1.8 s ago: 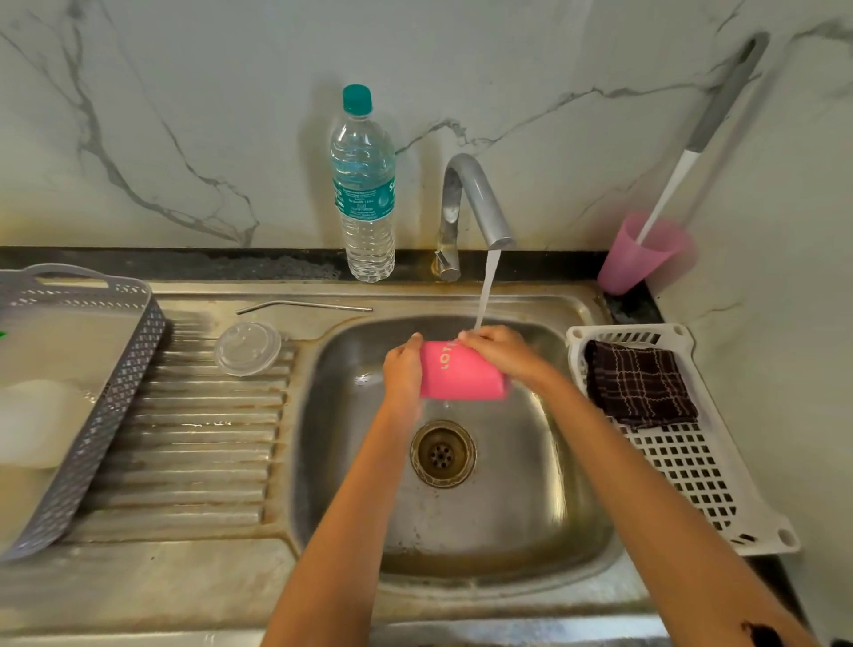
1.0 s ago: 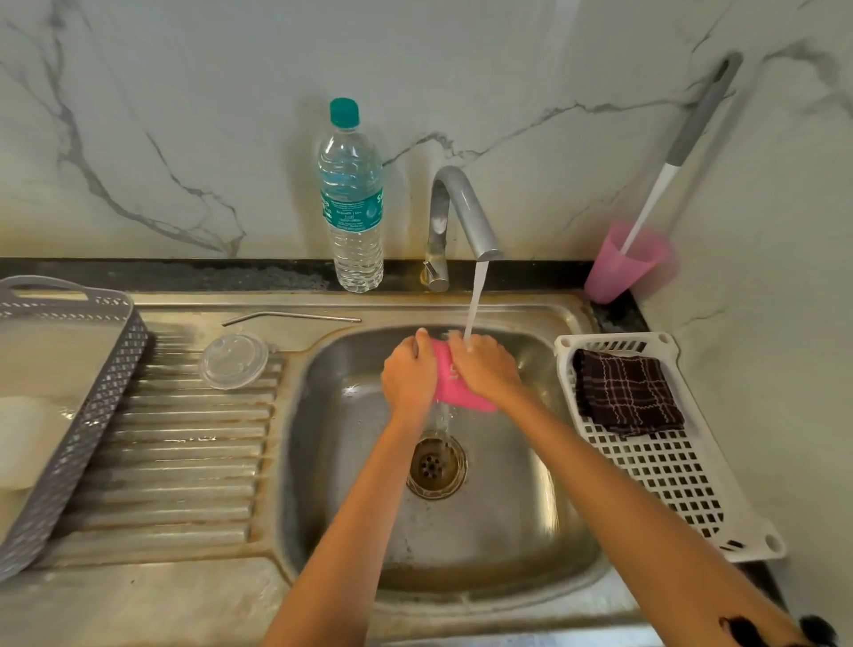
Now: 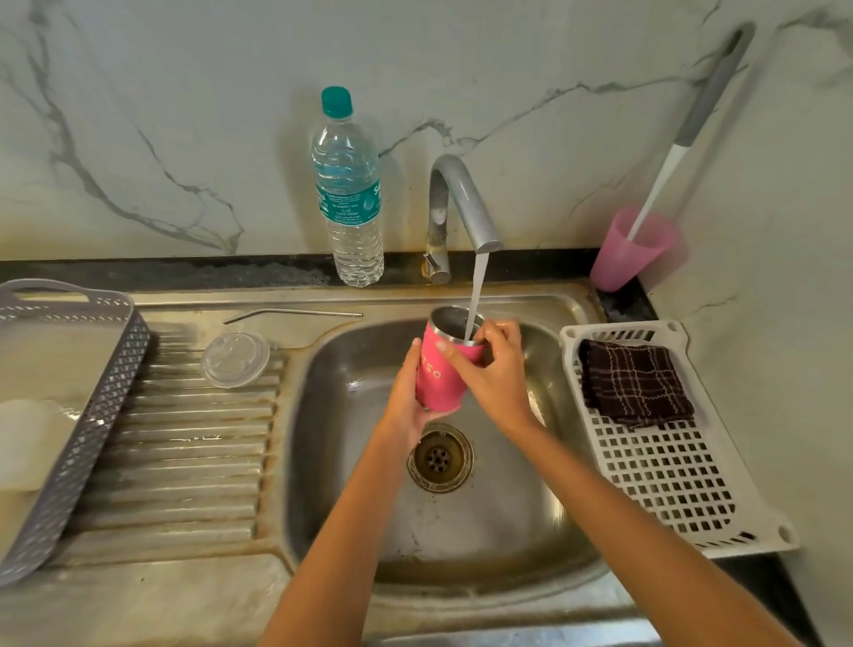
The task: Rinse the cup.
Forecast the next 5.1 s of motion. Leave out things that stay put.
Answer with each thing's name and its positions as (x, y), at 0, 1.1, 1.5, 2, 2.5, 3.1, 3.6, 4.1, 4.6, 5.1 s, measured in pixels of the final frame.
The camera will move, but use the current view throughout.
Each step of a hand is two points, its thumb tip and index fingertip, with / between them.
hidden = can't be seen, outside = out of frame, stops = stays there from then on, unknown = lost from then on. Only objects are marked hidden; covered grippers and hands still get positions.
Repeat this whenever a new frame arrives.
pink cartoon tumbler cup: (446, 359) (436, 370) (446, 366) (454, 371) (423, 351) (445, 376) (453, 366) (465, 376) (457, 360) (441, 372)
left hand: (420, 340)/(441, 354) (410, 344)/(416, 360) (420, 336)/(425, 350) (431, 345)/(430, 358) (403, 335)/(415, 354) (404, 339)/(439, 357) (417, 328)/(418, 343) (479, 325)/(459, 332) (431, 304)/(435, 318) (407, 368)/(418, 376)
right hand: (441, 346)/(464, 347) (426, 406)/(421, 379) (415, 357)/(422, 360) (458, 379)/(455, 378) (436, 341)/(436, 357) (445, 327)/(439, 342) (457, 336)/(452, 343) (436, 399)/(456, 347) (429, 391)/(458, 331) (416, 362)/(430, 319)

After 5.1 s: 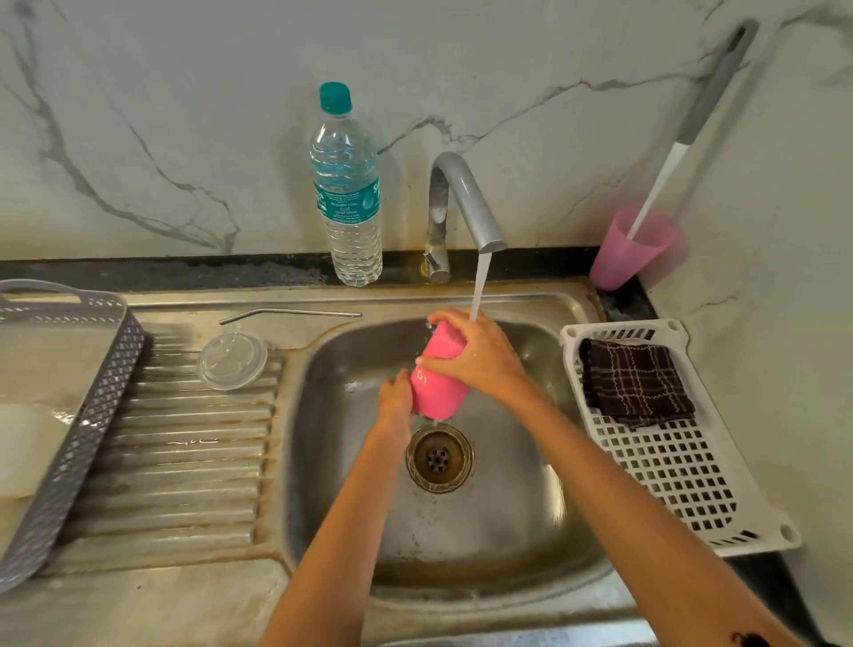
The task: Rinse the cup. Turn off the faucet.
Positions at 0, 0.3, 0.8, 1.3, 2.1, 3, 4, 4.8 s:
pink cartoon tumbler cup: (441, 372) (449, 367) (425, 367) (322, 382) (194, 425) stops
left hand: (407, 368)/(417, 376) (480, 391)/(451, 336) (452, 385)/(414, 336) (347, 422)/(308, 360) (218, 463)/(145, 407) (391, 358)/(389, 351) (411, 313)/(412, 313) (422, 390)/(425, 386)
right hand: (417, 363)/(430, 319) (424, 338)/(439, 309) (456, 337)/(444, 326) (328, 435)/(344, 359) (216, 470)/(223, 395) (453, 335)/(455, 322) (443, 257)/(446, 258) (460, 407)/(448, 389)

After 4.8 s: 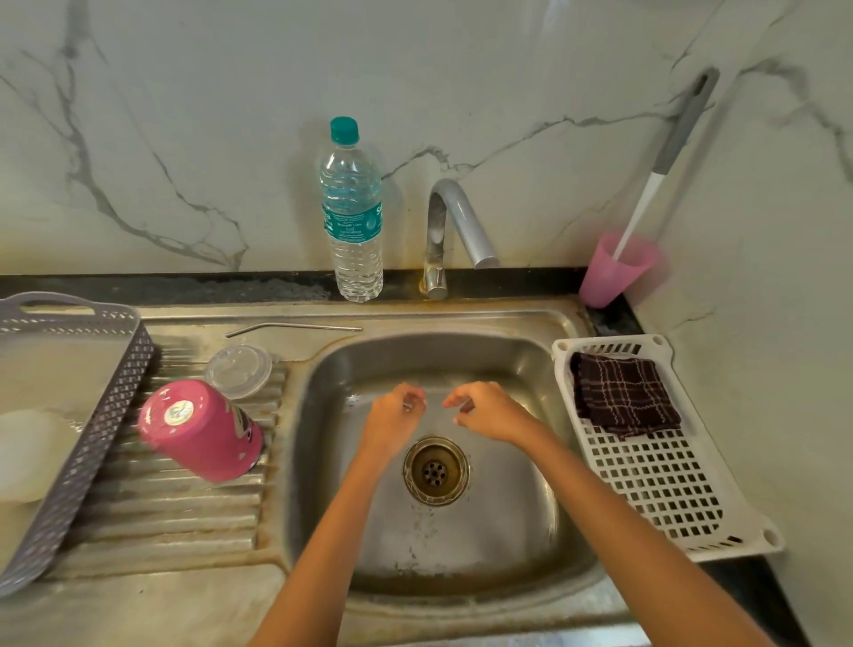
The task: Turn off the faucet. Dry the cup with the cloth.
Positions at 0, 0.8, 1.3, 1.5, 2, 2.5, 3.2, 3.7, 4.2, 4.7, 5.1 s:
pink cartoon tumbler cup: (201, 431) (201, 431) (327, 405) (408, 401) (472, 402) (483, 416) (452, 417) (442, 400) (441, 407) (444, 414) (434, 416)
dark plaid cloth: (625, 394) (625, 394) (625, 394) (625, 394) (645, 392) (557, 402) (478, 414) (484, 390) (481, 389) (466, 412) (474, 407)
left hand: (419, 402)/(422, 398) (231, 465)/(169, 460) (365, 418)/(314, 370) (437, 404)/(400, 368) (469, 373)/(478, 384) (470, 376)/(499, 394) (453, 377)/(474, 387) (437, 366)/(456, 373) (438, 375)/(457, 379) (442, 380)/(453, 385) (426, 387)/(458, 397)
right hand: (456, 418)/(445, 401) (296, 437)/(275, 403) (398, 408)/(388, 381) (511, 368)/(506, 351) (595, 394)/(601, 358) (546, 399)/(538, 360) (468, 413)/(470, 378) (476, 381)/(470, 366) (468, 378)/(466, 365) (457, 406)/(459, 366) (462, 399)/(461, 375)

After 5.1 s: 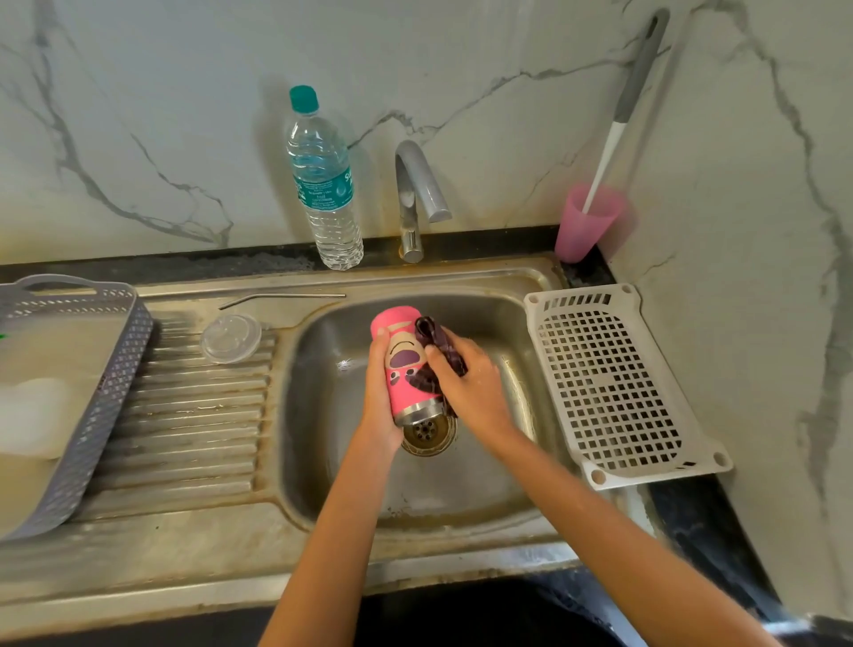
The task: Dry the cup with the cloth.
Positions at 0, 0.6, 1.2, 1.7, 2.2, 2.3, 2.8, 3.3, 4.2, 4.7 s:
dark plaid cloth: (437, 351) (432, 333) (415, 345) (422, 357) (439, 330) (433, 355) (415, 348) (431, 353) (432, 330) (437, 322)
left hand: (398, 338)/(430, 347) (399, 330)/(427, 336) (405, 334)/(434, 341) (394, 333)/(425, 340) (390, 328)/(425, 338) (377, 322)/(420, 335) (389, 329)/(416, 341) (389, 318)/(424, 336) (413, 340)/(428, 346) (412, 342)/(429, 348)
right hand: (430, 346)/(431, 327) (422, 323)/(424, 304) (412, 342)/(409, 311) (419, 359)/(412, 324) (430, 328)/(434, 315) (429, 359)/(428, 341) (410, 348)/(409, 328) (422, 355)/(421, 333) (421, 325)/(424, 309) (426, 318)/(431, 308)

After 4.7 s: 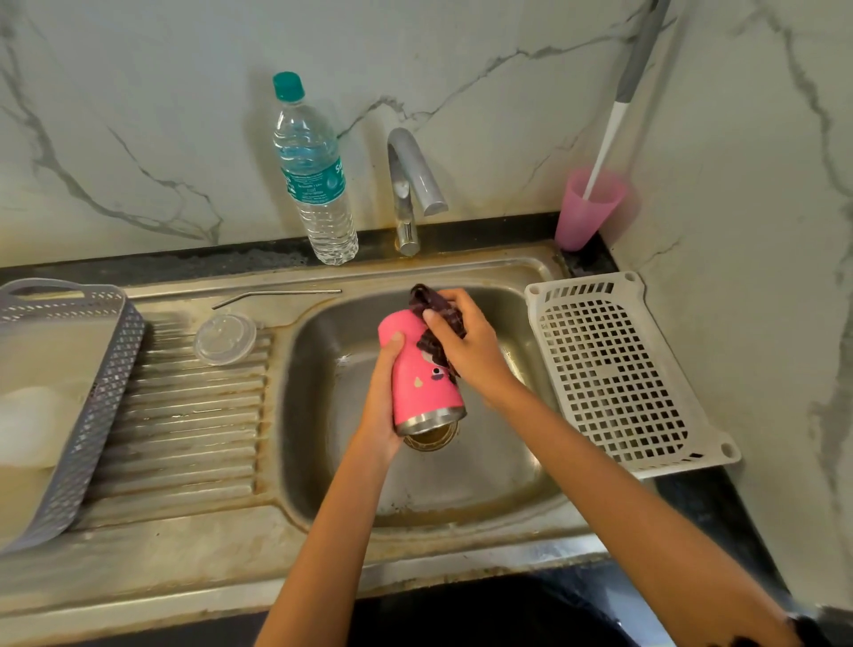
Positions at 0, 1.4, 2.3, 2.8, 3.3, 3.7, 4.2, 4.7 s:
pink cartoon tumbler cup: (421, 372) (400, 343) (401, 349) (401, 360) (401, 367) (392, 360) (357, 344) (193, 382)
dark plaid cloth: (436, 320) (425, 328) (447, 339) (414, 315) (427, 347) (438, 351) (422, 364) (404, 391)
left hand: (410, 340)/(428, 344) (424, 370)/(391, 313) (417, 332)/(378, 308) (386, 323)/(415, 327) (386, 325)/(417, 337) (368, 324)/(404, 328) (349, 311)/(357, 317) (228, 378)/(143, 351)
right hand: (424, 314)/(429, 304) (418, 327)/(421, 315) (432, 315)/(425, 306) (404, 312)/(403, 295) (413, 344)/(409, 327) (421, 337)/(419, 326) (403, 337)/(399, 327) (389, 365)/(391, 357)

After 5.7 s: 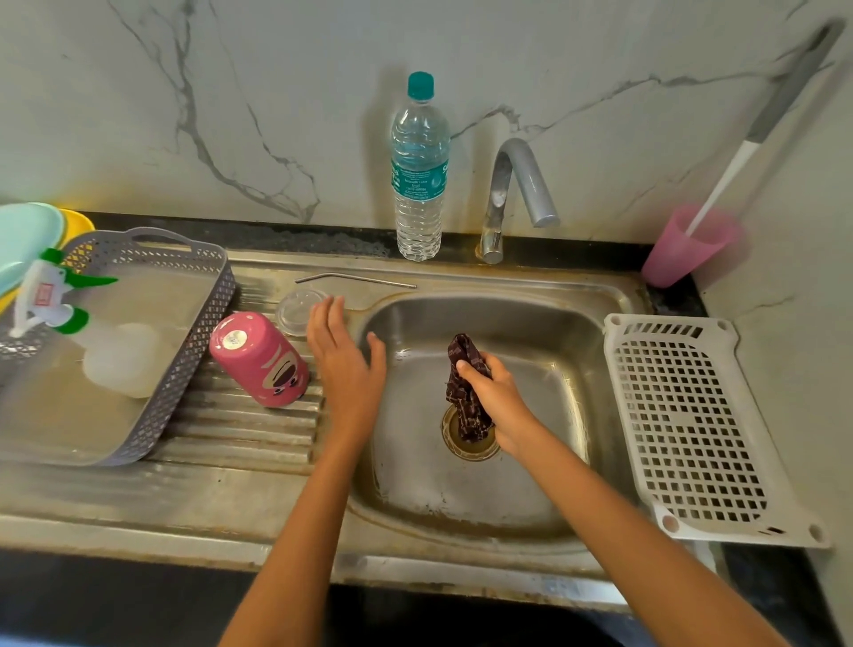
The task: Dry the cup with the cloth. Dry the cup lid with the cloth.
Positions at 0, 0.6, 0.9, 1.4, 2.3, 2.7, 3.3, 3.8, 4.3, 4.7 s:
dark plaid cloth: (468, 388) (482, 386) (493, 373) (517, 370) (498, 365) (486, 387) (489, 397) (481, 347) (495, 365) (487, 343)
clear round cup lid: (301, 311) (314, 299) (364, 314) (453, 354) (481, 398) (468, 390) (462, 375) (455, 369) (440, 353) (455, 343)
left hand: (374, 332)/(336, 297) (336, 301)/(282, 287) (367, 279)/(348, 289) (441, 325)/(470, 336) (467, 355)/(483, 374) (446, 352)/(477, 366) (443, 353)/(471, 357) (427, 332)/(450, 350) (406, 338)/(440, 340) (417, 327)/(456, 333)
right hand: (458, 360)/(463, 355) (472, 360)/(474, 357) (480, 350)/(491, 342) (515, 343)/(517, 333) (496, 377)/(493, 323) (491, 393)/(474, 365) (488, 405)/(471, 382) (489, 350)/(468, 325) (484, 359)/(478, 330) (491, 351)/(479, 310)

